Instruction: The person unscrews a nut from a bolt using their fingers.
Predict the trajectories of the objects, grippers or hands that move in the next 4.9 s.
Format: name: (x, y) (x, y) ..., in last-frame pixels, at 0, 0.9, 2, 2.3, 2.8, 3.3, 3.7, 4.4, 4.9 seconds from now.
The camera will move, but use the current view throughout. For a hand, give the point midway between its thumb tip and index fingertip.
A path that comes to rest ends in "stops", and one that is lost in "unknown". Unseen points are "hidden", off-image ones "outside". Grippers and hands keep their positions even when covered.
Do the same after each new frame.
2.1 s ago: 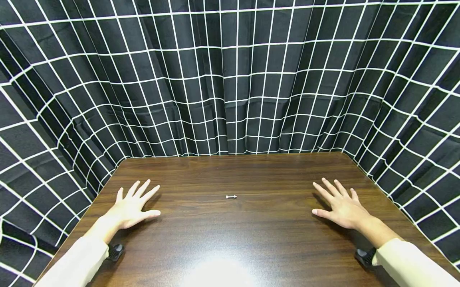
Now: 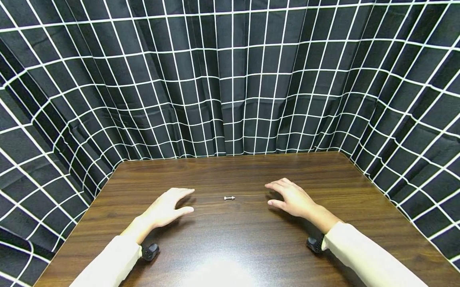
silver bolt: (229, 198) (229, 198) (229, 198) (229, 198) (230, 199) (229, 198) (230, 195) (232, 190) (231, 189)
small silver nut: (233, 198) (233, 198) (233, 198) (233, 198) (234, 198) (234, 197) (233, 194) (236, 190) (236, 189)
left hand: (197, 200) (214, 196) (229, 195) (230, 195) (230, 200) (232, 199) (232, 195) (233, 191) (233, 189)
right hand: (271, 194) (254, 193) (242, 193) (240, 194) (238, 196) (238, 197) (239, 195) (242, 190) (242, 189)

